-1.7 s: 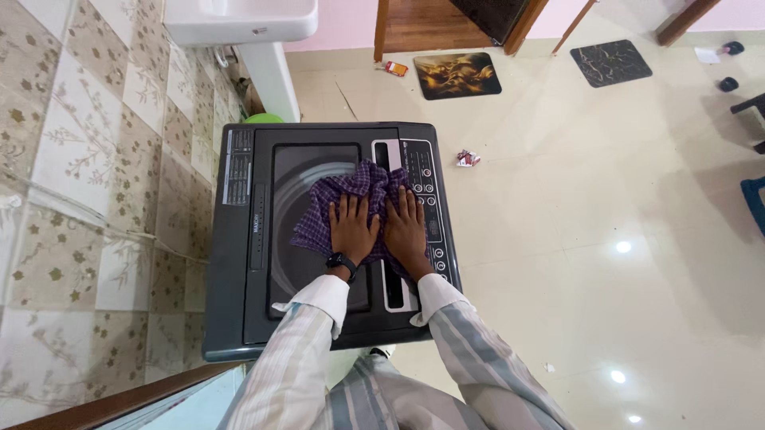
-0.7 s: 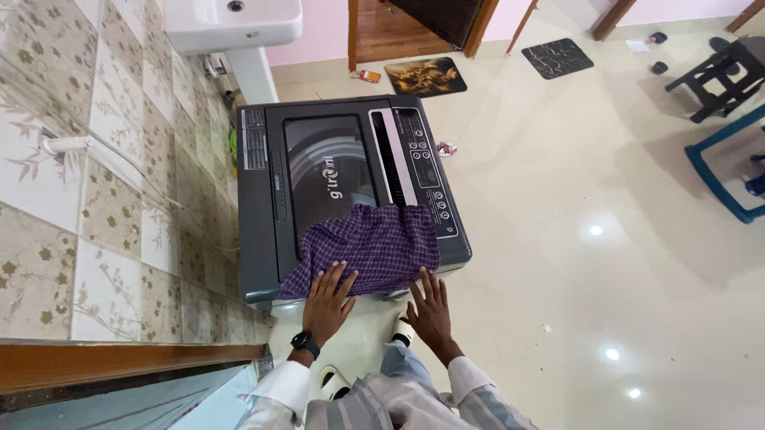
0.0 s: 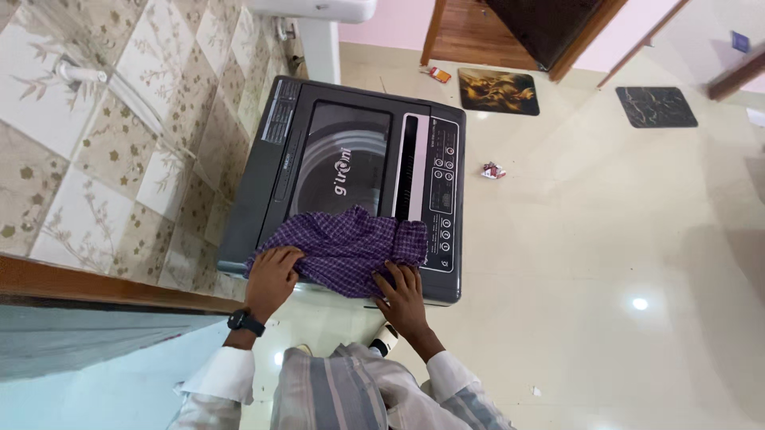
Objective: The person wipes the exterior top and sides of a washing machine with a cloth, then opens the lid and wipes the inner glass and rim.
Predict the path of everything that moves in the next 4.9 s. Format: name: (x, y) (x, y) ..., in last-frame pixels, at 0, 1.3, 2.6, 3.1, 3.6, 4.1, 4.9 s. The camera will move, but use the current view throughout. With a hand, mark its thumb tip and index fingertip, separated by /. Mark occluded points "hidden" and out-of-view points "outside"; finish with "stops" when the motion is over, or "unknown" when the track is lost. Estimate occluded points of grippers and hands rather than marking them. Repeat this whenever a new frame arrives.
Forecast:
purple checked cloth: (342, 250) (314, 225) (321, 103) (336, 192) (356, 258) (355, 222) (367, 128)
left hand: (294, 270)/(300, 255) (305, 255)/(299, 230) unknown
right hand: (375, 299)/(376, 274) (341, 259)/(341, 233) (316, 86)/(319, 71) (352, 208)/(354, 185) (375, 279)/(374, 254) (370, 219)/(371, 198) (373, 114)/(379, 104)

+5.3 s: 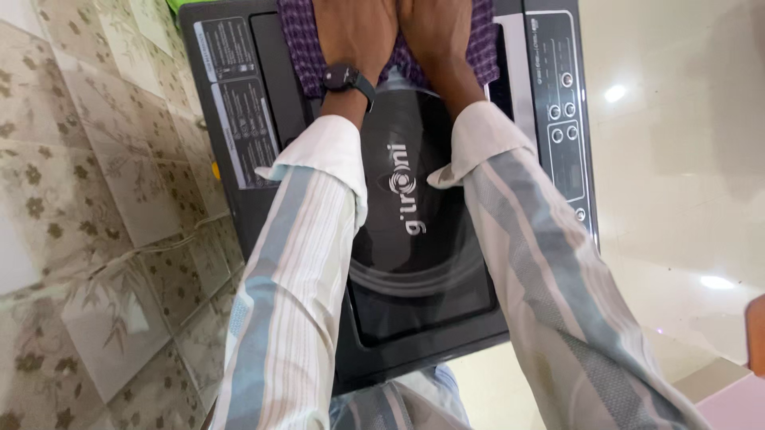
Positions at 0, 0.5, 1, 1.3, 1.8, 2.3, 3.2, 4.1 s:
purple checked cloth: (392, 36) (403, 167) (411, 302) (411, 298) (411, 261) (394, 147) (405, 162) (418, 361)
left hand: outside/(375, 2) (402, 182)/(393, 146) (407, 323)/(399, 298) (409, 314)/(395, 288) (410, 245)/(385, 219) (398, 127)/(353, 111) (407, 176)/(399, 138) (401, 406)/(403, 385)
right hand: outside/(418, 3) (423, 187)/(433, 156) (433, 318)/(443, 286) (429, 322)/(442, 287) (435, 273)/(444, 240) (430, 147)/(440, 114) (435, 195)/(451, 161) (460, 373)/(459, 354)

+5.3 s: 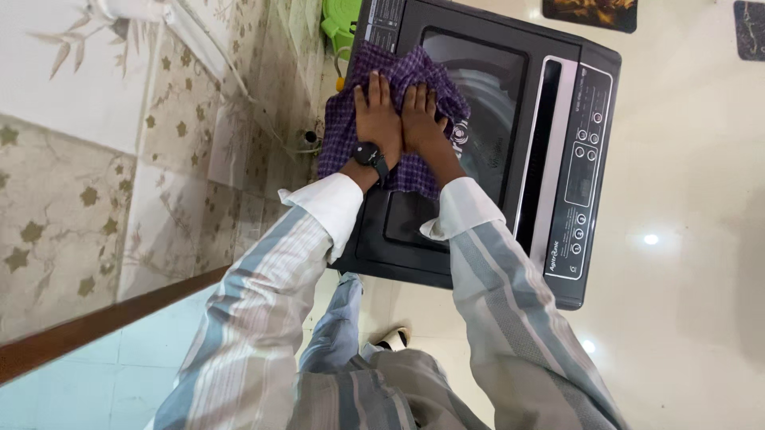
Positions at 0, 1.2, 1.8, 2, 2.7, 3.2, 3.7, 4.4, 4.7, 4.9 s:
purple checked cloth: (390, 122) (382, 199) (429, 226) (438, 211) (460, 96) (463, 164) (447, 258) (507, 236) (525, 215) (525, 201)
left hand: (395, 121)/(387, 99) (374, 226)/(369, 209) (435, 238)/(441, 213) (456, 212)/(453, 184) (497, 125)/(475, 79) (449, 188)/(465, 161) (448, 290)/(454, 263) (527, 242)/(534, 202) (536, 209)/(527, 169) (535, 189)/(517, 156)
right hand: (401, 140)/(413, 85) (403, 265)/(402, 207) (450, 275)/(476, 215) (459, 246)/(483, 186) (500, 130)/(494, 74) (460, 202)/(504, 184) (466, 298)/(488, 278) (534, 240)/(552, 216) (542, 201)/(565, 180) (541, 182)/(567, 159)

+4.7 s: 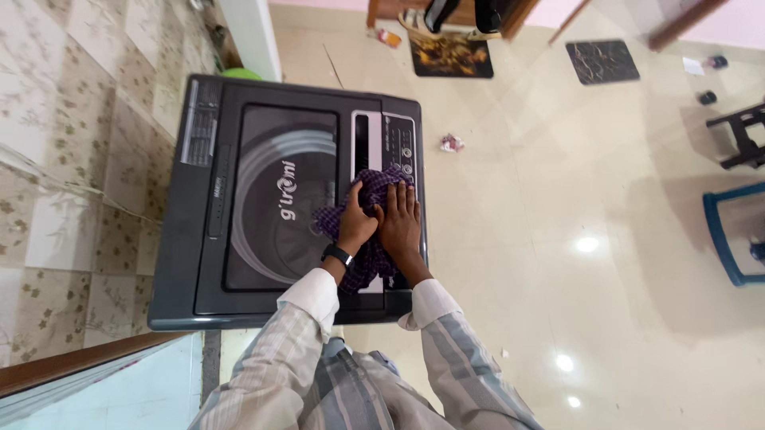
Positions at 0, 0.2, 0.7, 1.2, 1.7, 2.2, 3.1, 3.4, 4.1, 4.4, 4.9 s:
purple checked cloth: (368, 221) (368, 210) (360, 242) (302, 206) (172, 83) (196, 16) (33, 260) (41, 303) (20, 150) (29, 189) (29, 56)
washing machine lid with glass window: (296, 199) (296, 199) (296, 199) (267, 165) (187, 134) (234, 151) (135, 166) (78, 173) (68, 153) (89, 148) (132, 167)
left hand: (375, 213)/(359, 181) (373, 198)/(354, 173) (379, 215)/(357, 208) (317, 215)/(291, 191) (184, 25)/outside outside (71, 307)/(33, 278) (123, 339)/(118, 323) (6, 279)/outside (0, 266)/outside (41, 264)/(10, 253)
right hand: (376, 206)/(394, 185) (373, 190)/(391, 167) (368, 248)/(377, 222) (313, 229)/(296, 203) (159, 18)/outside outside (70, 297)/(25, 278) (129, 327)/(97, 298) outside (4, 186)/outside outside

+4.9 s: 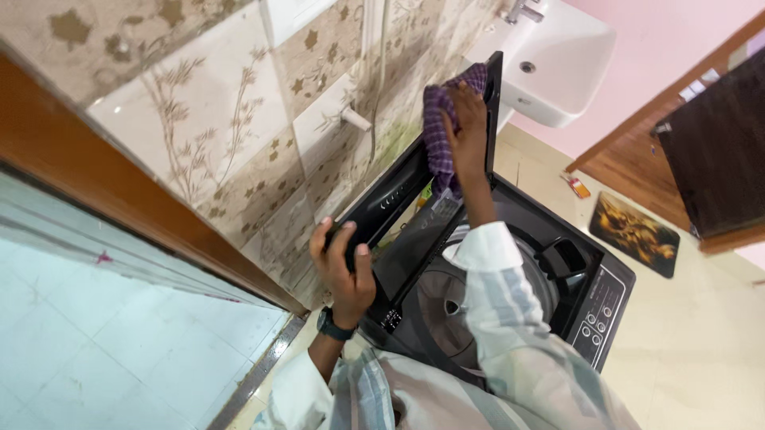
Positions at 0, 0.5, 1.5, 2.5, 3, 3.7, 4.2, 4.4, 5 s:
purple checked cloth: (447, 129) (420, 209) (428, 246) (423, 159) (374, 254) (380, 223) (396, 206) (397, 199) (372, 214)
washing machine lid with glass window: (418, 209) (427, 201) (427, 202) (417, 200) (428, 192) (437, 181) (437, 181) (437, 181) (418, 189)
left hand: (360, 245)/(353, 227) (384, 293)/(380, 269) (419, 317)/(414, 284) (411, 192)/(425, 145) (436, 183)/(454, 143) (370, 215)/(394, 170) (402, 201)/(384, 140) (396, 192)/(379, 144) (369, 187)/(355, 164)
right hand: (435, 116)/(443, 94) (407, 223)/(408, 200) (414, 258)/(436, 236) (436, 113)/(432, 112) (392, 210)/(391, 175) (400, 180)/(392, 163) (406, 166)/(407, 159) (407, 157)/(399, 131) (384, 156)/(383, 152)

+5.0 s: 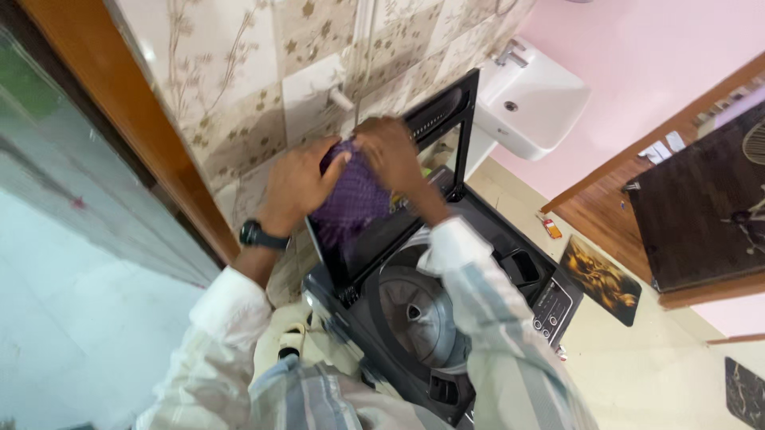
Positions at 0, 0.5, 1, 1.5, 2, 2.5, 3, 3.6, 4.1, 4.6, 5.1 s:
purple checked cloth: (350, 193) (359, 204) (347, 203) (373, 161) (415, 117) (378, 238) (366, 229) (391, 200) (384, 212) (408, 221) (383, 335)
washing machine lid with glass window: (397, 185) (412, 189) (412, 189) (412, 189) (412, 189) (406, 171) (389, 178) (390, 174) (396, 161) (395, 162) (391, 177)
left hand: (347, 156)/(338, 139) (361, 179)/(358, 134) (369, 151)/(366, 95) (357, 152)/(359, 94) (361, 146)/(367, 110) (324, 137)/(333, 131) (306, 154)/(313, 140) (306, 160)/(300, 140) (306, 198)/(289, 161) (324, 183)/(277, 133) (313, 340)/(323, 309)
right hand: (366, 141)/(366, 139) (372, 169)/(370, 140) (351, 151)/(353, 128) (373, 127)/(379, 123) (426, 84)/(427, 70) (387, 228)/(396, 210) (364, 197)/(390, 182) (404, 153)/(424, 134) (404, 190)/(418, 183) (429, 178)/(445, 175) (359, 323)/(368, 313)

